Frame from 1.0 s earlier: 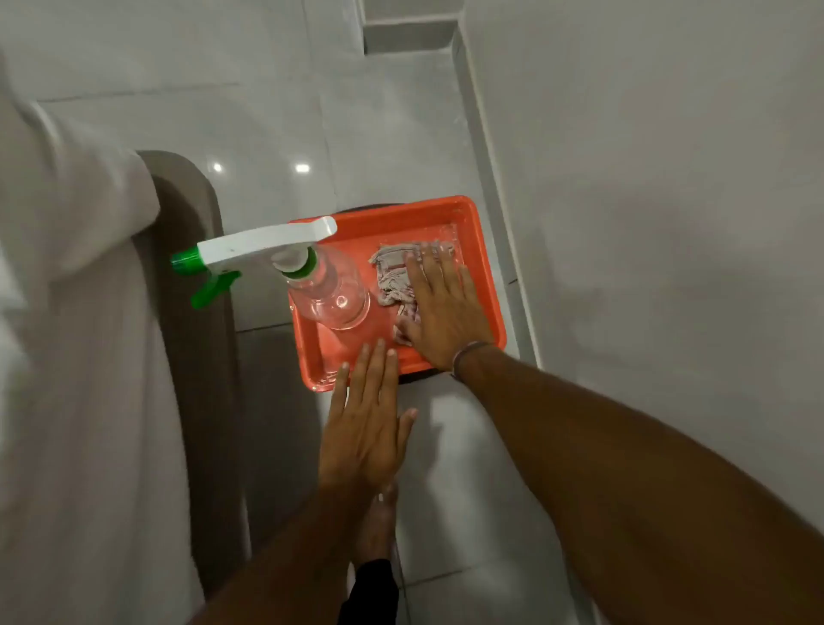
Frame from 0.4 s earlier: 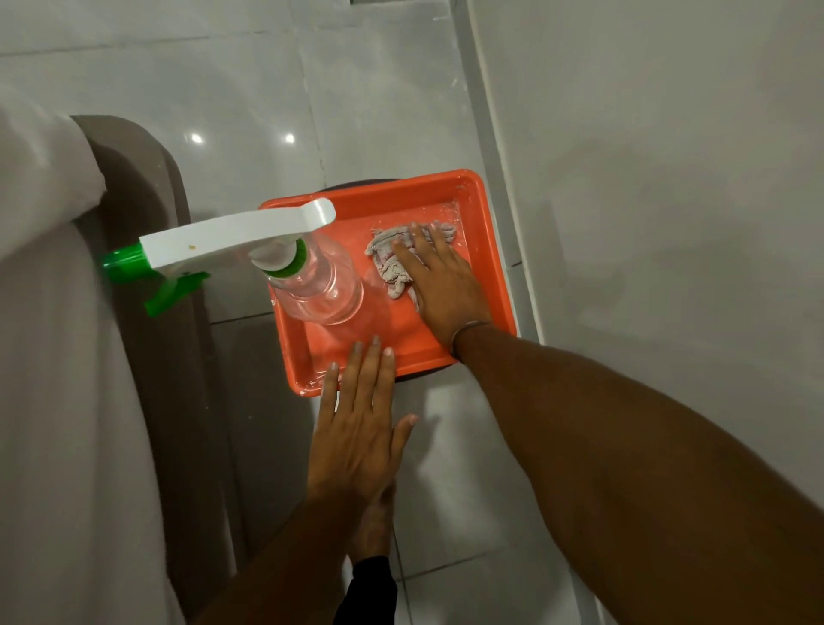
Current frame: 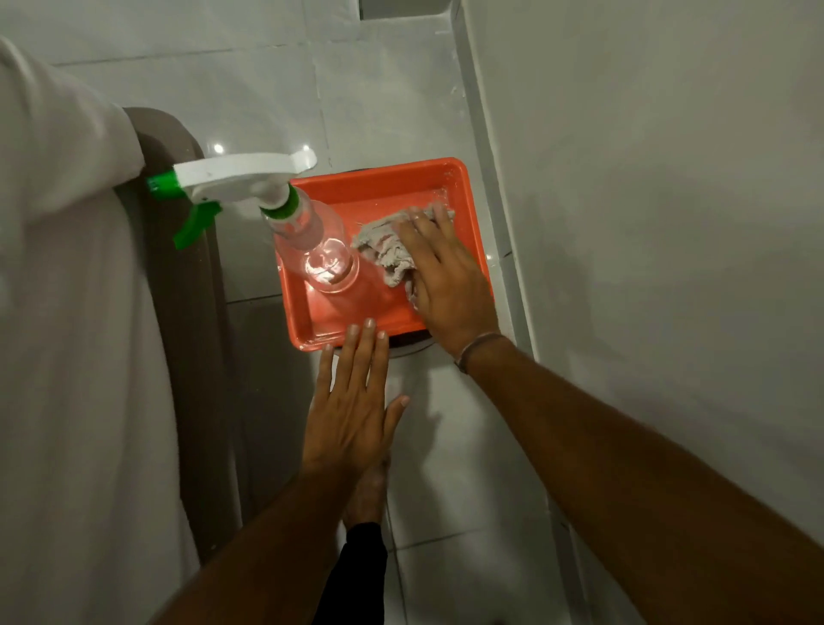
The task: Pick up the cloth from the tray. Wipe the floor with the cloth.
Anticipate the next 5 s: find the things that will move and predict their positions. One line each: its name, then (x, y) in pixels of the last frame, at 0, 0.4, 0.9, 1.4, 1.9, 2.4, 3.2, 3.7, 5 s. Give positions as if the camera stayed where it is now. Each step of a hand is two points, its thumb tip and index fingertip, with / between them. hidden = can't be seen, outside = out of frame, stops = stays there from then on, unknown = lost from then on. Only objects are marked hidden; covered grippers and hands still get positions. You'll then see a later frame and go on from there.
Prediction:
white and pink cloth: (400, 245) (539, 525) (502, 529) (479, 465) (501, 425) (514, 440) (539, 573) (512, 426) (503, 490)
left hand: (402, 389)/(373, 332) (432, 549)/(397, 490) (459, 560)/(432, 514) (445, 491)/(429, 458) stops
right hand: (417, 268)/(410, 221) (561, 547)/(548, 487) (504, 529)/(504, 493) (462, 478)/(471, 448) (490, 433)/(500, 407) (499, 454)/(516, 425) (529, 582)/(542, 556) (502, 434)/(517, 408) (494, 505)/(505, 476)

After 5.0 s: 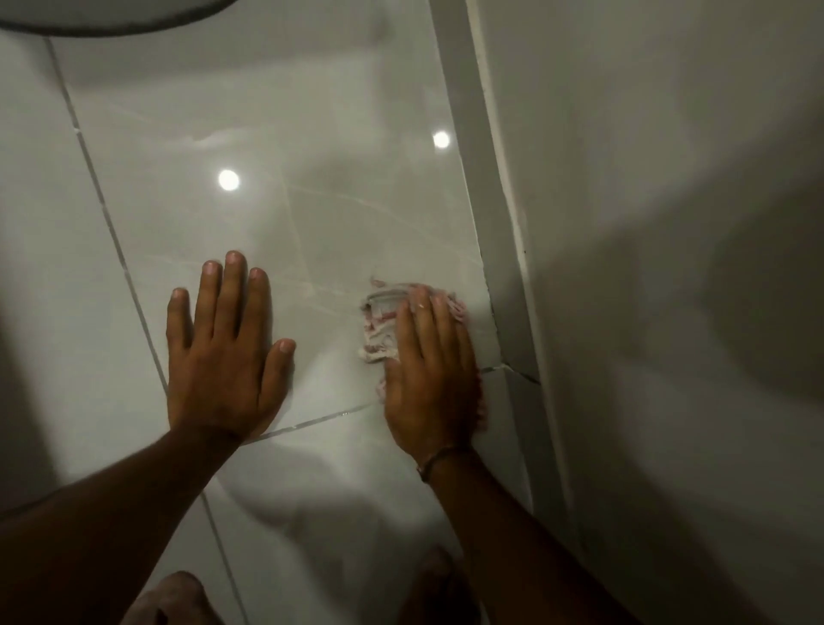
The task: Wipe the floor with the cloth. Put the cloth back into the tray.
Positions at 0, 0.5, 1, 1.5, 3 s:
white and pink cloth: (412, 330) (436, 254) (437, 261) (495, 513) hidden
left hand: (282, 337)/(244, 269) (280, 337)/(244, 270) (281, 337)/(246, 269) (278, 360)/(241, 293) unknown
right hand: (396, 358)/(415, 303) (414, 266)/(438, 210) (417, 294)/(447, 238) (498, 541)/(503, 496) unknown

